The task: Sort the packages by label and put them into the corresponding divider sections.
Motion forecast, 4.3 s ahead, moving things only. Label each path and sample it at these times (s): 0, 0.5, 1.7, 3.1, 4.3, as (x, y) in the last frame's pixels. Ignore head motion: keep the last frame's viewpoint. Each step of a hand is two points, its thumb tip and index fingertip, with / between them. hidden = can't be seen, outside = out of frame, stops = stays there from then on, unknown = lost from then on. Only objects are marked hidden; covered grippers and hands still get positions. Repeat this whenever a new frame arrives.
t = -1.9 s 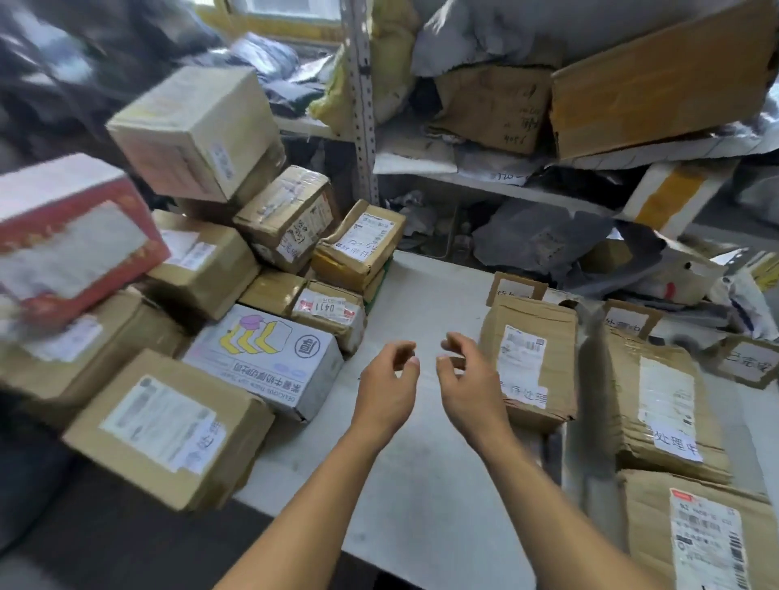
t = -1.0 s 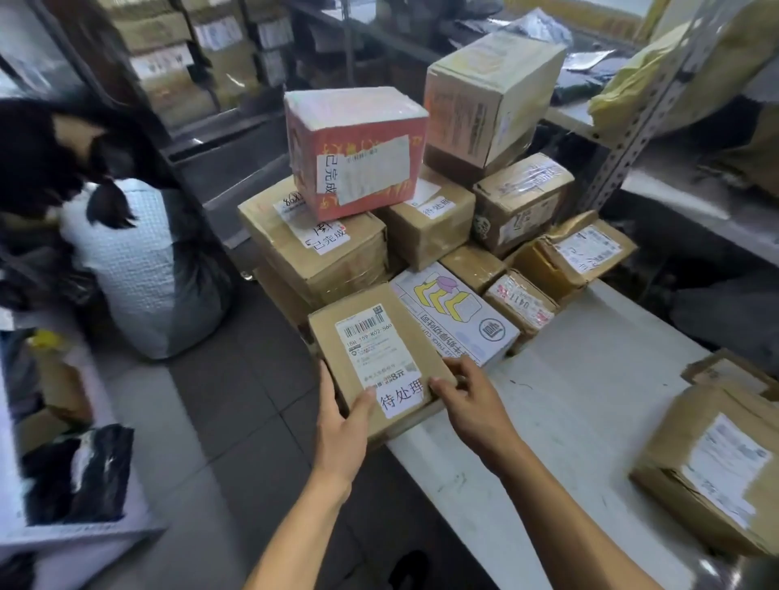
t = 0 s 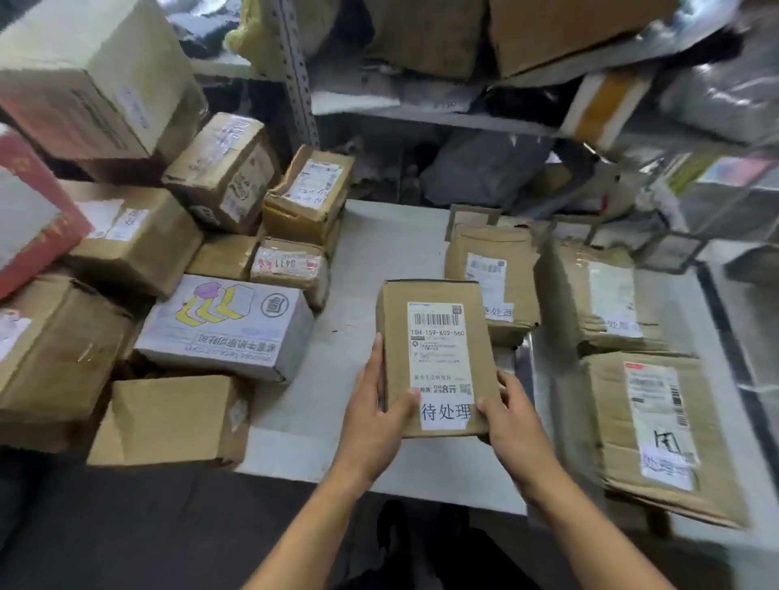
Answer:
flat brown box with 待处理 label: (436, 358) (497, 401) (495, 394) stops
brown box with orange tape and 异常件 label: (170, 421) (170, 421) (170, 421) (221, 383) (417, 286)
left hand: (417, 389)/(381, 329) (484, 425)/(453, 367) (330, 363)/(330, 346) (138, 387)/(117, 366) (345, 272)/(334, 250)
right hand: (477, 396)/(474, 370) (534, 424)/(542, 412) (362, 348)/(362, 315) (190, 435)/(240, 344) (407, 296)/(469, 243)

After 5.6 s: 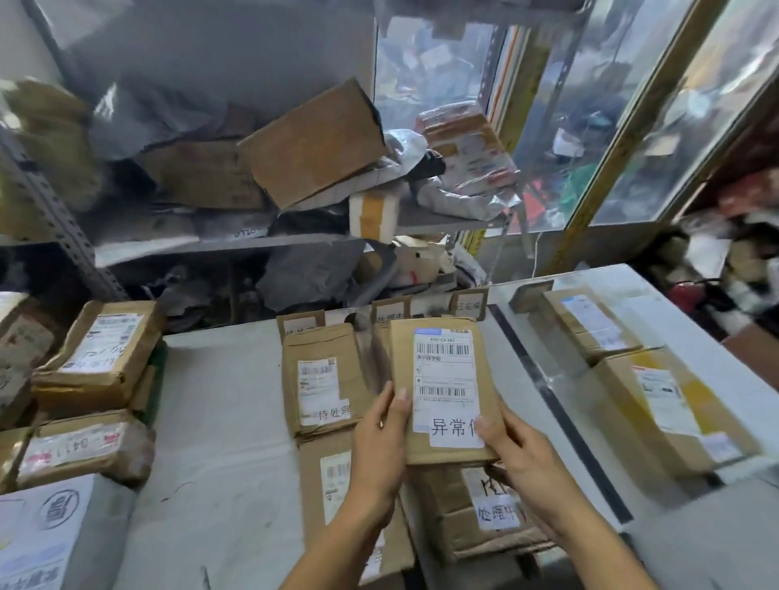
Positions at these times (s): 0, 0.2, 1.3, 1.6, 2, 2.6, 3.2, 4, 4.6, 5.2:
brown box with orange tape and 异常件 label: (443, 389) (508, 370) (607, 310) (594, 309) stops
white box with cartoon toast print: (58, 535) (58, 535) (58, 535) (58, 535) (58, 535) (58, 535) (55, 556) (146, 559) (227, 449) (337, 400)
left hand: (406, 391)/(408, 379) (476, 368)/(470, 360) (603, 291)/(587, 292) (585, 286)/(568, 287) (403, 292)/(397, 273) outside outside outside (158, 492)/(163, 469) (295, 436)/(306, 407)
right hand: (476, 419)/(476, 387) (548, 394)/(536, 370) (641, 308)/(629, 314) (651, 281)/(648, 271) (443, 289)/(438, 262) (19, 530)/(20, 478) (32, 544)/(64, 500) (155, 542)/(137, 520) (228, 452)/(225, 460) (356, 449)/(353, 423)

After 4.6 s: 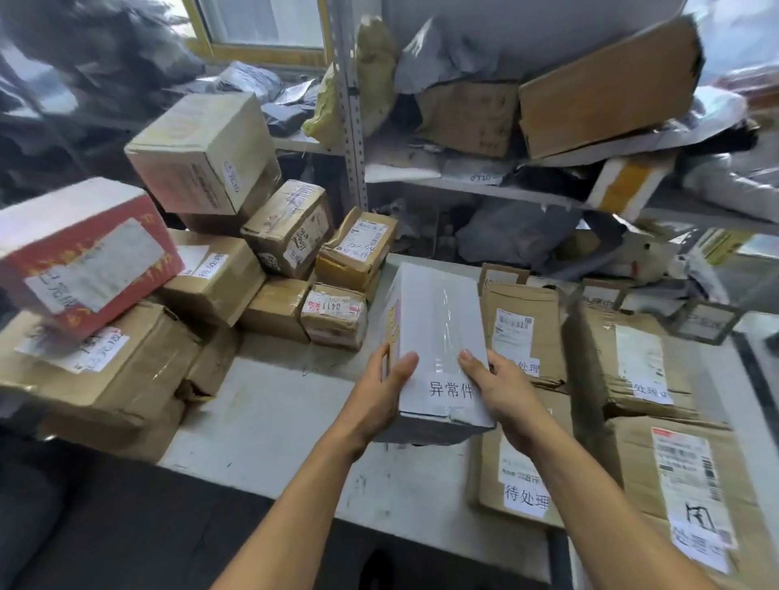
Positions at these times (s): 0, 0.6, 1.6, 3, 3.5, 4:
white box with cartoon toast print: (436, 353) (559, 349) outside outside stops
left hand: (417, 353)/(409, 342) (538, 358)/(542, 341) outside outside (557, 336)/(545, 313) (400, 325)/(394, 310)
right hand: (459, 350)/(451, 356) (607, 392)/(601, 370) outside outside (608, 363)/(611, 328) (454, 333)/(457, 308)

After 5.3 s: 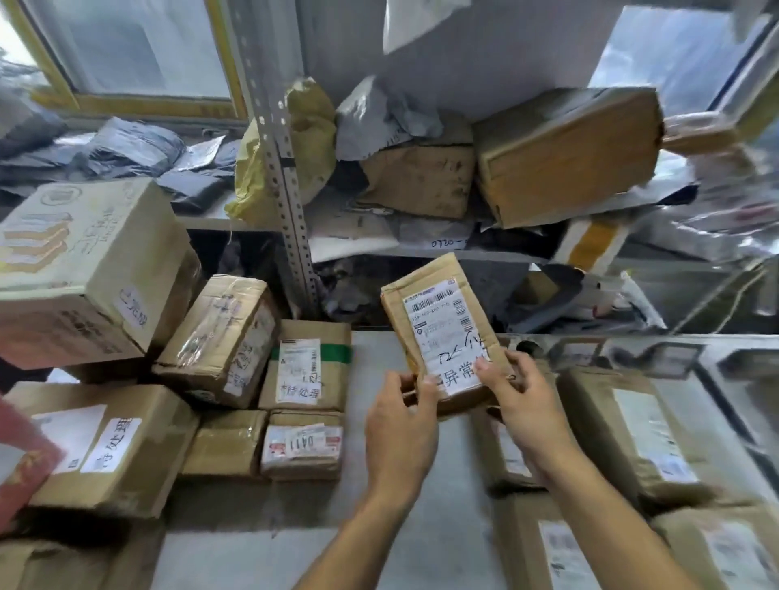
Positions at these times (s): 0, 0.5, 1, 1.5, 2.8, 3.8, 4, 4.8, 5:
worn brown box with yellow tape: (444, 333) outside outside outside hidden hidden hidden hidden outside
small taped box marked 0411: (303, 445) (303, 445) (303, 445) (303, 445) (303, 445) (326, 460) (379, 477) (613, 503) (630, 486)
left hand: (428, 373)/(427, 381) outside outside outside (540, 382)/(544, 385) (282, 483)/(287, 483) (310, 480)/(313, 475) (606, 517)/(599, 494) (599, 494)/(617, 489)
right hand: (476, 362)/(482, 350) outside outside outside (569, 391)/(566, 374) (334, 501)/(339, 420) (390, 503)/(394, 423) (723, 467)/(651, 436) (721, 474)/(647, 496)

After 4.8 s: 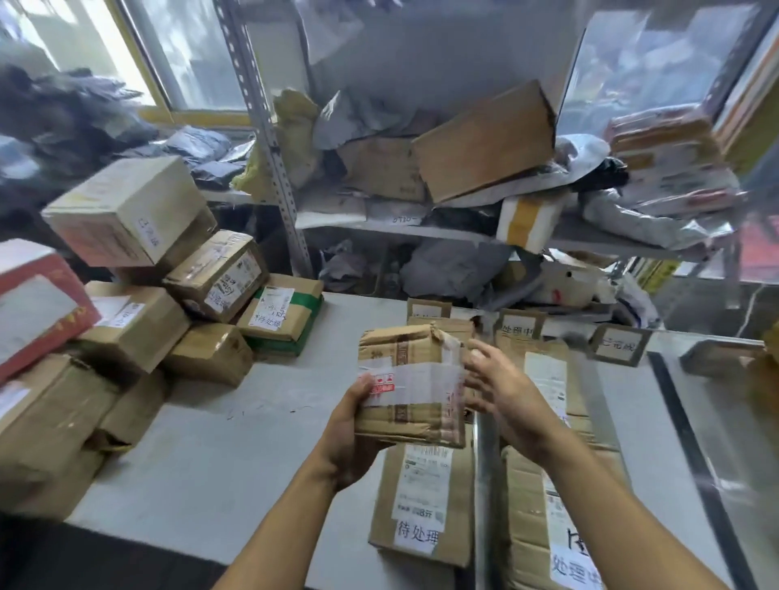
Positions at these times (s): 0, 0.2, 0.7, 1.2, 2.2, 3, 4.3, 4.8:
small taped box marked 0411: (411, 384) (438, 380) (411, 362) (444, 369) (730, 411) (653, 385) hidden hidden
left hand: (378, 375)/(409, 381) (392, 370)/(429, 383) (400, 358)/(428, 375) (419, 352)/(437, 370) (684, 395)/(686, 396) (661, 402)/(638, 384) (270, 336)/(274, 330) (259, 312)/(258, 308)
right hand: (468, 350)/(456, 343) (476, 360)/(433, 380) (474, 359)/(451, 346) (478, 389)/(463, 387) (730, 435)/(725, 431) (663, 409)/(649, 407) (308, 333)/(318, 326) (285, 317)/(299, 313)

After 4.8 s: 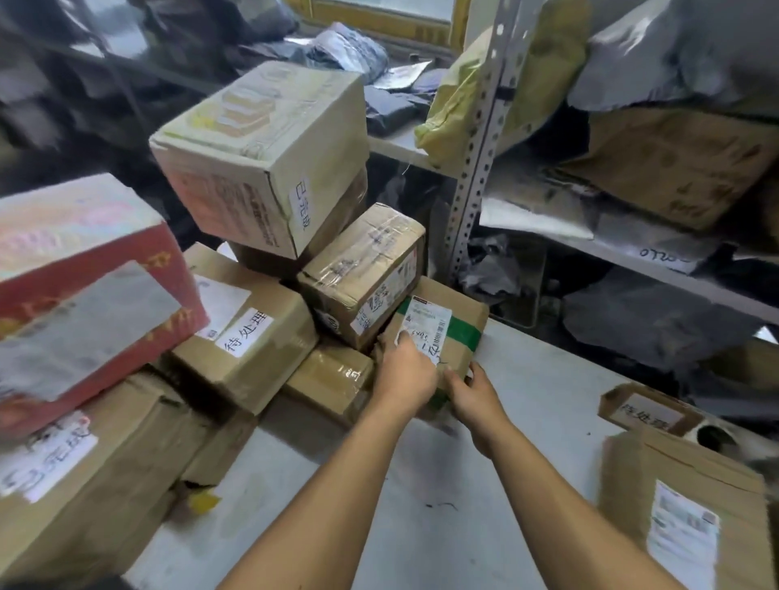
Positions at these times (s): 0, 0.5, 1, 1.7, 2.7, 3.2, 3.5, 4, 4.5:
brown box with green tape: (435, 331) (433, 339) (495, 360) (718, 575) (633, 425) (602, 444) (607, 443) (661, 470) (661, 470)
left hand: (418, 355)/(411, 339) (411, 355)/(392, 339) (471, 371)/(465, 357) outside outside (723, 585)/(674, 517) (734, 586)/(654, 504) (410, 466)/(390, 420) (329, 287)/(325, 259)
right hand: (447, 365)/(458, 354) (459, 382)/(461, 373) (546, 401)/(568, 389) outside outside outside outside (490, 495)/(507, 435) (353, 273)/(405, 282)

